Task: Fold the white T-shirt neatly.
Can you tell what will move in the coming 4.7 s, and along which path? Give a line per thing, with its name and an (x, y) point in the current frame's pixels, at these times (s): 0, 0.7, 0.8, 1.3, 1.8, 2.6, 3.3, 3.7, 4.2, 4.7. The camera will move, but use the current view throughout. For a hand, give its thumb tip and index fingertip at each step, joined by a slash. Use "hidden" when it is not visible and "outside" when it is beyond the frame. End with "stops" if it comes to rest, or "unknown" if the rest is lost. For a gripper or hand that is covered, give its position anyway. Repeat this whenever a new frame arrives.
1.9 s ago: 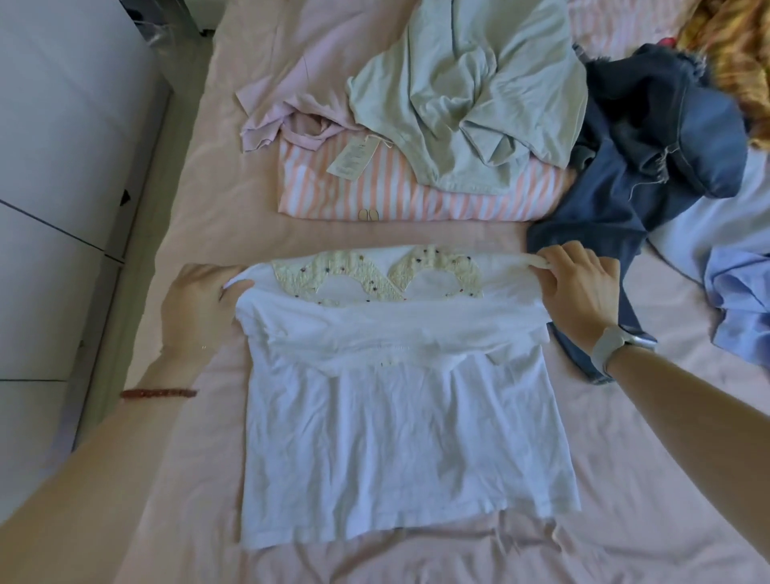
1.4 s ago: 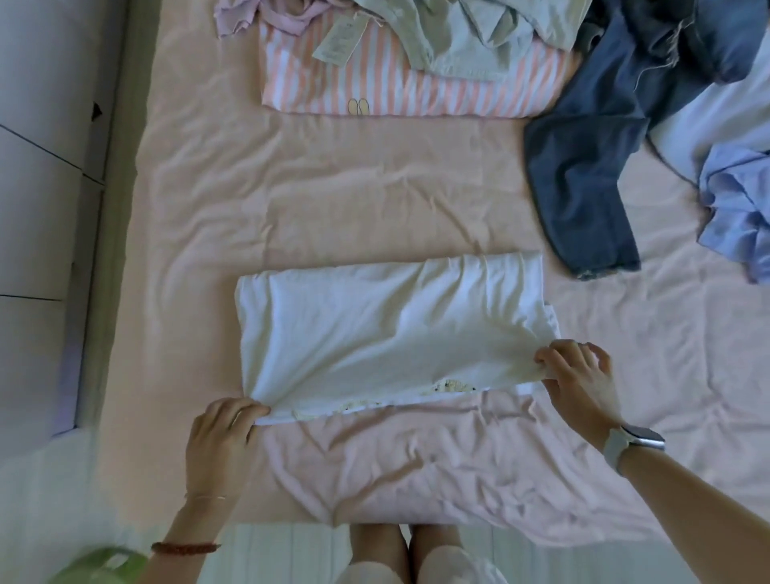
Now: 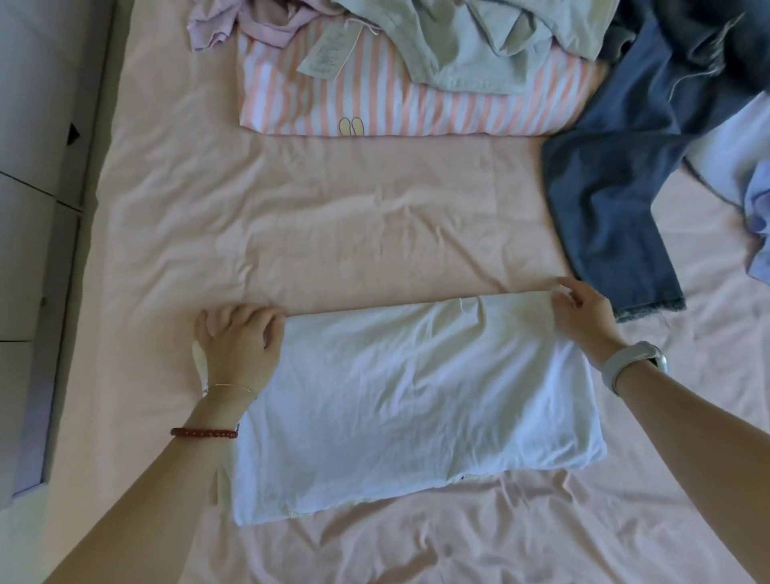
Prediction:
white T-shirt: (409, 403) (417, 390) (408, 389) (407, 389) (414, 397) (307, 412) (301, 426) (303, 420) (315, 415) (300, 421)
left hand: (273, 316)/(275, 322) (309, 328)/(288, 301) (366, 382)/(352, 343) (426, 452)/(400, 399) (414, 445)/(402, 398) (257, 453)/(224, 442) (175, 559)/(201, 532) (218, 450)/(208, 453) (242, 341)/(235, 338) (216, 393)/(189, 385)
right hand: (556, 296)/(549, 285) (590, 312)/(581, 322) (582, 352)/(590, 348) (587, 413)/(586, 418) (587, 405)/(596, 422) (381, 436)/(362, 382) (400, 527)/(366, 507) (423, 482)/(410, 426) (441, 457)/(427, 441) (432, 470)/(436, 432)

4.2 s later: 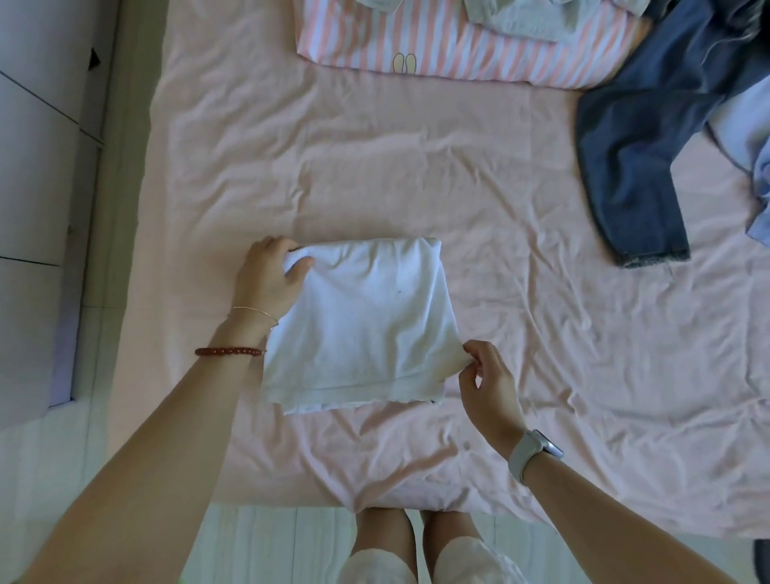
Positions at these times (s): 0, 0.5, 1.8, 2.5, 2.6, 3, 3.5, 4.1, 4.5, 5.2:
white T-shirt: (365, 323) (350, 329) (341, 334) (346, 327) (346, 328) (360, 325) (351, 325) (347, 225) (353, 197) (351, 200)
left hand: (303, 254)/(294, 253) (279, 298)/(254, 289) (237, 432)/(246, 429) (254, 269)/(255, 282) (255, 269)/(258, 279) (259, 264)/(257, 276) (283, 321)/(278, 325) (257, 213)/(249, 206) (297, 207)/(265, 181) (340, 247)/(326, 210)
right hand: (472, 365)/(460, 352) (460, 378)/(464, 349) (456, 390)/(438, 376) (401, 262)/(415, 231) (404, 264)/(406, 248) (428, 245)/(432, 237) (406, 318)/(424, 308) (417, 220)/(431, 199) (419, 214)/(439, 174) (400, 245)/(400, 208)

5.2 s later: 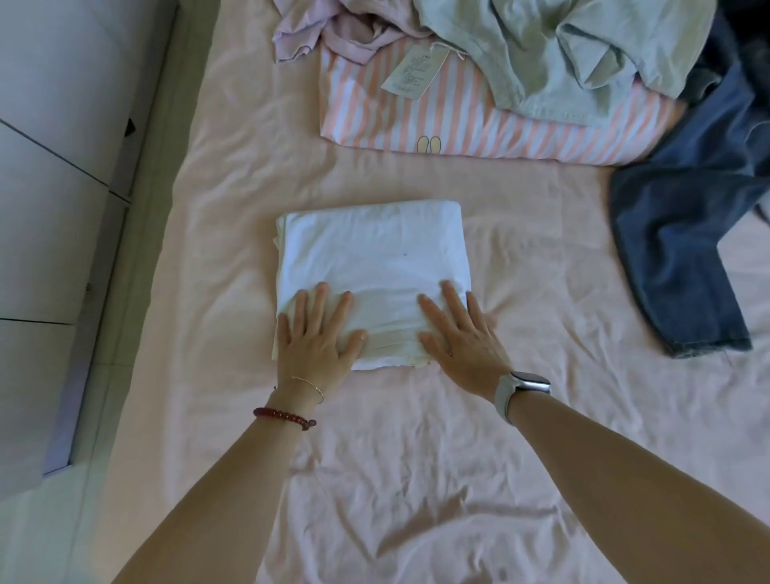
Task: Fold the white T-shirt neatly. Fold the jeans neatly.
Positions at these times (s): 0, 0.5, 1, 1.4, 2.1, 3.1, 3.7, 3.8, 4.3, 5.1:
frayed blue denim jacket: (692, 193) (692, 193) (692, 193) outside (764, 319) outside outside outside (756, 426) outside
left hand: (359, 332)/(345, 291) (514, 471)/(497, 413) (633, 384)/(603, 332) (617, 356)/(591, 330) (658, 573)/(664, 529) (718, 415)/(683, 344) (714, 391)/(687, 368) (757, 371)/(722, 334) (696, 430)/(709, 401) outside/(731, 536)
right hand: (424, 332)/(423, 291) (594, 459)/(594, 417) (769, 256)/outside (746, 246)/(733, 240) outside outside outside outside (766, 478)/(734, 442) (681, 374)/(643, 342)

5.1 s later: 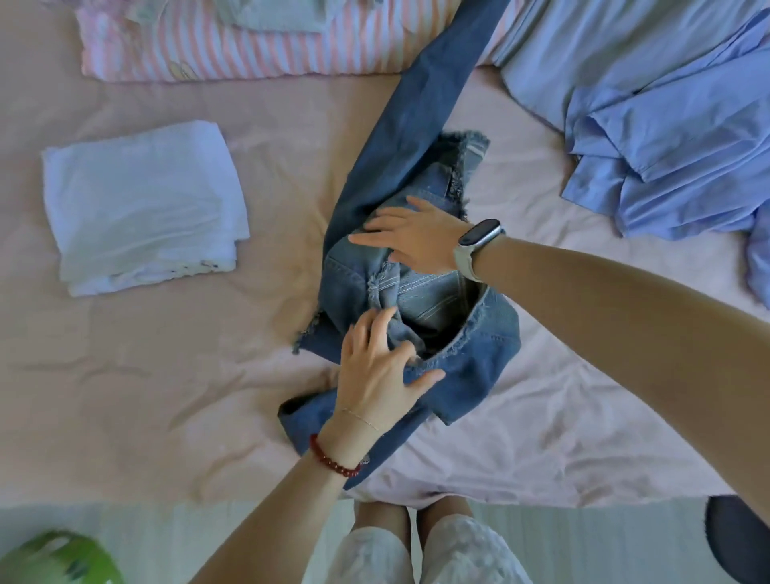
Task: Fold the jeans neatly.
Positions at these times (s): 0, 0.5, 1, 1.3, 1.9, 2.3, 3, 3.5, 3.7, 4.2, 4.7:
frayed blue denim jacket: (403, 295) (390, 315) outside hidden outside (441, 284) (406, 255) (392, 243) (388, 242) (402, 294) (391, 292)
left hand: (431, 375)/(401, 369) (312, 332)/(303, 327) unknown
right hand: (389, 250)/(350, 226) (440, 284)/(443, 257) unknown

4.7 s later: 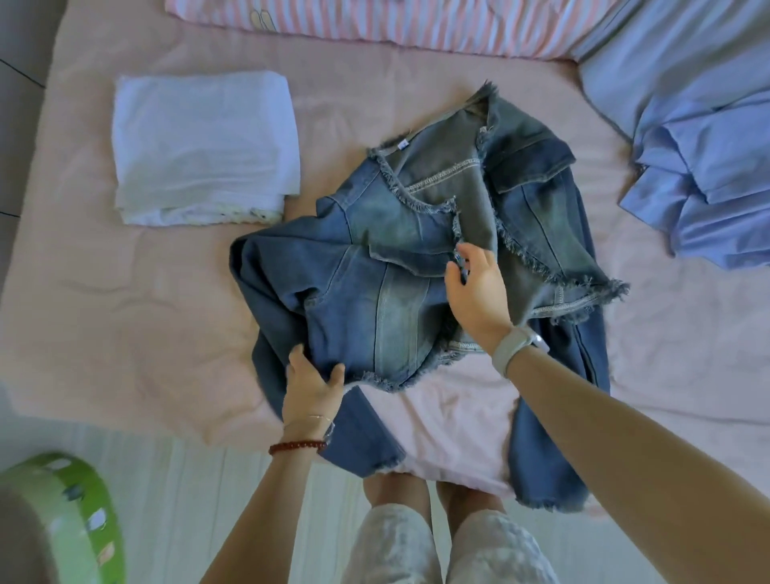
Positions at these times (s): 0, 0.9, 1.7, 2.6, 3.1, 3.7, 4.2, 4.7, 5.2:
frayed blue denim jacket: (433, 271) (425, 243) (432, 247) (449, 249) (450, 256) (452, 241) (436, 242) (518, 212) (530, 210)
left hand: (334, 360)/(302, 347) (300, 163)/(281, 140) (410, 303)/(406, 268) (455, 189)/(461, 199) (440, 280)/(434, 274) (483, 157)/(474, 165) (537, 266)/(534, 218) (609, 208)/(608, 162) (654, 190)/(657, 153)
right hand: (451, 258)/(460, 239) (445, 173)/(463, 138) (553, 235)/(555, 238) (560, 300)/(562, 269) (604, 354)/(595, 308) (561, 276)/(564, 242) (599, 344)/(598, 341) outside outside

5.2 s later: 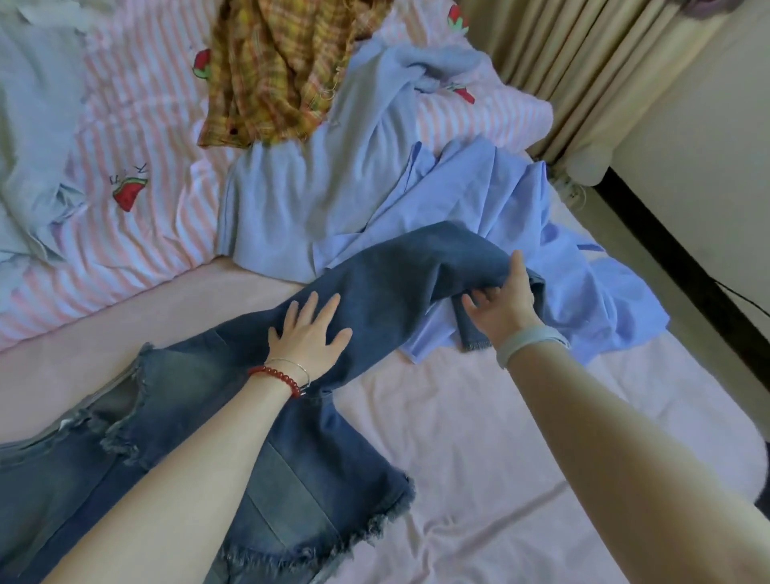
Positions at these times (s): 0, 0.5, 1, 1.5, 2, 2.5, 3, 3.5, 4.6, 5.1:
frayed blue denim jacket: (223, 440) (219, 426) (140, 521) (138, 545) (153, 534) (152, 512) (149, 534) (94, 578) (108, 581) outside
left hand: (346, 327)/(334, 291) (355, 344)/(326, 314) outside/(49, 532) outside (107, 537)/(88, 524) (228, 363)/(205, 395) (159, 503)/(165, 487) outside outside outside
right hand: (504, 247)/(488, 261) (530, 203)/(526, 165) (143, 558)/(54, 546) (334, 417)/(343, 413) (325, 408)/(322, 399) (330, 407)/(314, 400) (316, 449)/(323, 411) (185, 577)/(175, 530) outside outside

